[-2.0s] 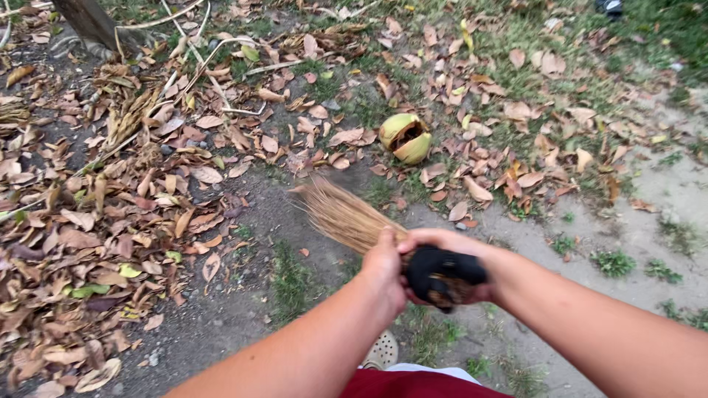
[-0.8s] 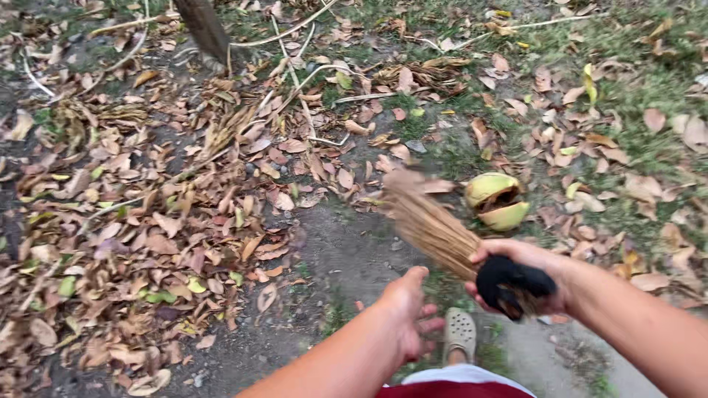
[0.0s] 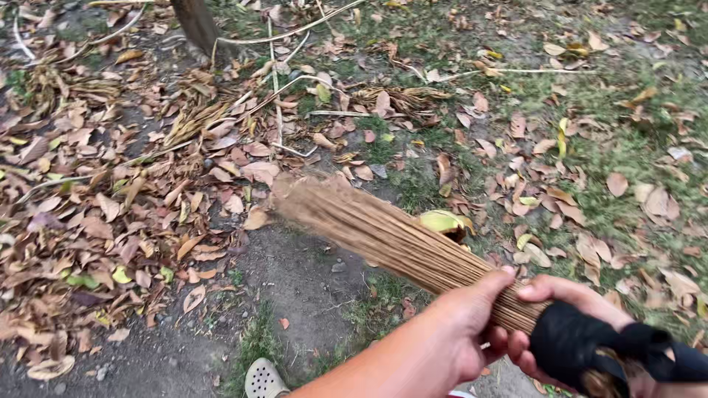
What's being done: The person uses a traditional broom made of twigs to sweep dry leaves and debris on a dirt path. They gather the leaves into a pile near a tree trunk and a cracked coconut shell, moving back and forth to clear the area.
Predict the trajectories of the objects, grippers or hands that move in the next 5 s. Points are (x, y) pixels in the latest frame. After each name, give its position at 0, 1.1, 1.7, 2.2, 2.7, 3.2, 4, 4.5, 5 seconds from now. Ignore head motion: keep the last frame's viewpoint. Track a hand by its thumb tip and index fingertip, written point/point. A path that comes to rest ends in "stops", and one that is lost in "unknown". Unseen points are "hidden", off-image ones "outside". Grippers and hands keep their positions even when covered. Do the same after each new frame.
twig broom with black-wrapped handle: (454, 271) (338, 340) outside outside (286, 375) (372, 310) (329, 225) (378, 166) (368, 140)
left hand: (504, 272)/(506, 298) (370, 338)/(384, 366) outside outside outside (406, 313)/(416, 355) (357, 227)/(369, 254) (389, 179)/(390, 203) (380, 150)/(395, 178)
right hand: (511, 291)/(500, 328) (366, 367)/(359, 397) outside outside outside (398, 352)/(389, 366) (387, 245)/(368, 270) (380, 179)/(371, 202) (388, 150)/(379, 173)

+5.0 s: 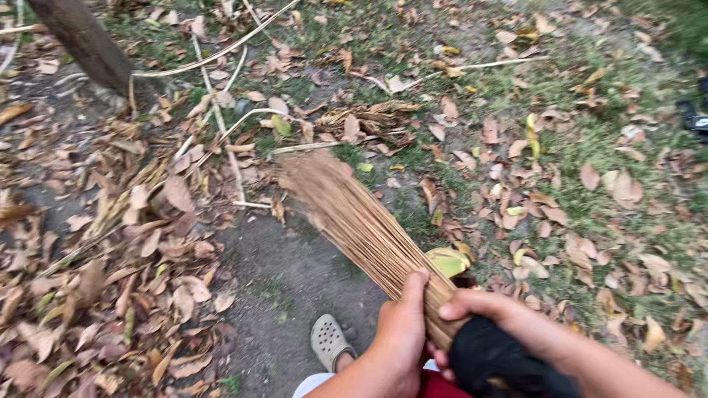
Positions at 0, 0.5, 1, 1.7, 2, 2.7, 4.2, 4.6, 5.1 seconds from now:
twig broom with black-wrapped handle: (400, 268) (325, 270) (396, 207) (449, 120) (354, 146) (353, 135) (405, 146) (346, 112) (33, 62)
left hand: (417, 273)/(439, 305) (344, 271)/(372, 287) (398, 211)/(421, 229) (377, 197)/(381, 215) (353, 170)/(385, 193) (365, 142)/(392, 142) (431, 152)/(447, 166) (355, 114)/(371, 116) (104, 74)/(129, 66)
right hand: (442, 304)/(433, 333) (387, 288)/(383, 321) (402, 222)/(397, 248) (446, 120)/(445, 135) (390, 143)/(381, 166) (383, 158)/(392, 171) (442, 149)/(448, 169) (376, 136)/(369, 142) (169, 101)/(152, 100)

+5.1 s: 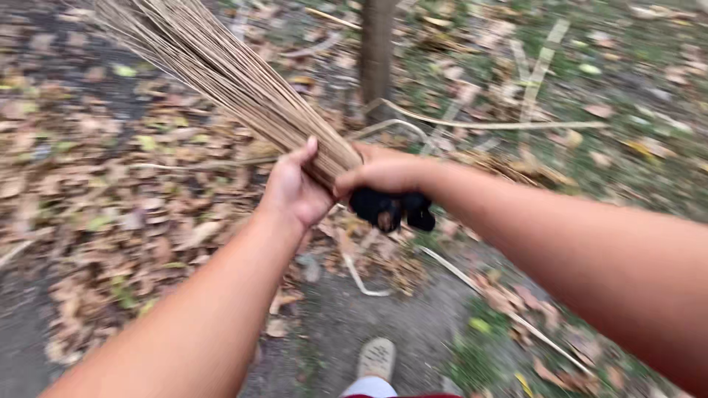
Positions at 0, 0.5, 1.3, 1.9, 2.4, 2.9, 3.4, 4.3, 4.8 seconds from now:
twig broom with black-wrapped handle: (271, 111) (365, 226) outside outside outside outside outside (473, 396) (615, 388)
short straight pale stick: (503, 307) (503, 307) (503, 307) (503, 307) (532, 298) (562, 276) stops
left hand: (312, 138)/(336, 137) (391, 237)/(415, 253) outside outside outside outside outside outside (632, 395)/outside
right hand: (339, 190)/(333, 171) (405, 298)/(398, 278) outside outside outside outside outside outside outside

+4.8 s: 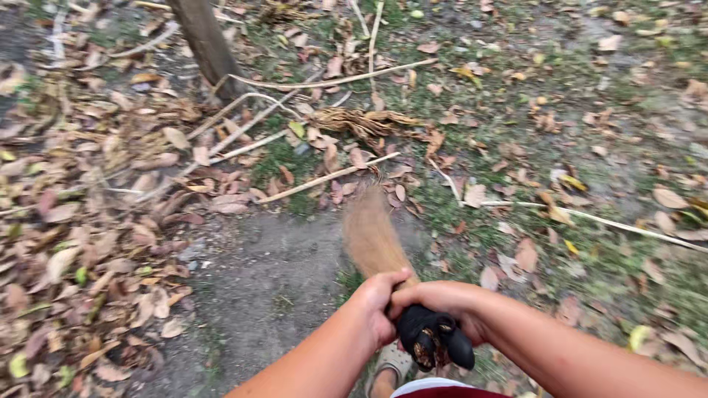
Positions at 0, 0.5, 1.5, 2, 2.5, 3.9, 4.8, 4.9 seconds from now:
twig broom with black-wrapped handle: (387, 265) (375, 206) (324, 121) (320, 120) (304, 111) (160, 184) (53, 147) (87, 181)
short straight pale stick: (326, 178) (246, 146) (90, 171) stops
left hand: (409, 268)/(423, 282) (401, 215)/(416, 230) (354, 139)/(366, 146) (329, 132)/(346, 137) (329, 120)/(342, 123) (183, 167)/(193, 182) (67, 145)/(99, 152) (91, 172)/(126, 170)
right hand: (390, 308)/(399, 327) (399, 250)/(393, 249) (337, 148)/(344, 150) (324, 137)/(334, 147) (345, 113)/(338, 125) (192, 155)/(206, 164) (72, 139)/(100, 153) (105, 167)/(136, 174)

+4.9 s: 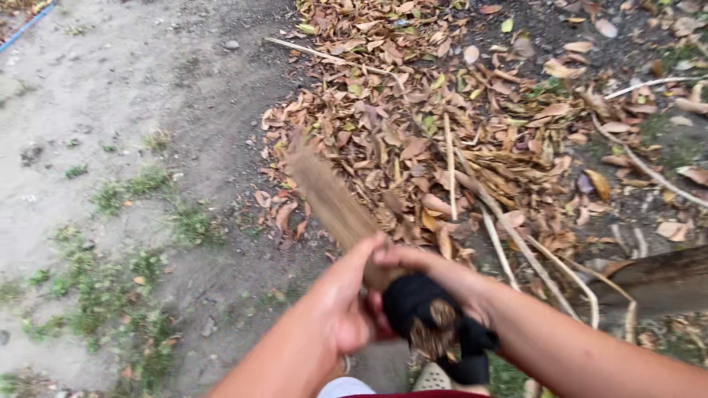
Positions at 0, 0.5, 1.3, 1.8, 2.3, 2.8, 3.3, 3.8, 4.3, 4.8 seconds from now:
twig broom with black-wrapped handle: (365, 238) (354, 187) (319, 207) (323, 186) (317, 202) (338, 232) (377, 239) (403, 229) (440, 162) (431, 46)
left hand: (380, 238)/(394, 268) (380, 204)/(378, 229) (340, 226)/(342, 250) (340, 193)/(349, 215) (330, 203)/(339, 224) (370, 224)/(383, 244) (403, 247)/(419, 275) (422, 238)/(428, 266) (404, 203)/(415, 211) (353, 169)/(358, 186)
right hand: (383, 258)/(378, 294) (354, 216)/(351, 243) (340, 235)/(330, 263) (330, 199)/(329, 229) (330, 210)/(327, 238) (366, 232)/(368, 260) (395, 259)/(401, 290) (426, 253)/(418, 280) (462, 172)/(456, 201) (448, 46)/(450, 66)

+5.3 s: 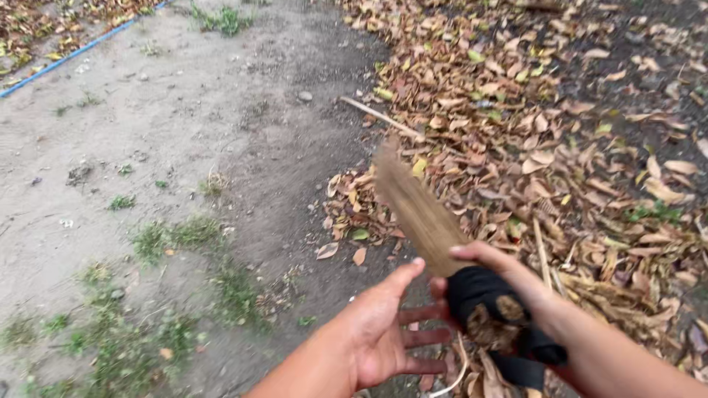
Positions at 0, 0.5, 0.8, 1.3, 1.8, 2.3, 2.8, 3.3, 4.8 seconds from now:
twig broom with black-wrapped handle: (445, 245) (373, 231) (385, 218) (387, 277) (458, 140) (340, 165) (363, 86) (312, 125) (390, 200)
left hand: (415, 266)/(422, 298) (394, 238)/(418, 269) (394, 239)/(398, 275) (417, 278)/(415, 303) (474, 161)/(466, 190) (355, 169)/(363, 189) (372, 96)/(371, 111) (326, 129)/(337, 146) (335, 210)/(342, 227)
right hand: (456, 251)/(439, 279) (384, 246)/(376, 256) (380, 254)/(361, 274) (410, 266)/(393, 289) (461, 170)/(440, 198) (366, 169)/(349, 187) (361, 110)/(345, 128) (324, 130)/(314, 147) (390, 210)/(384, 234)

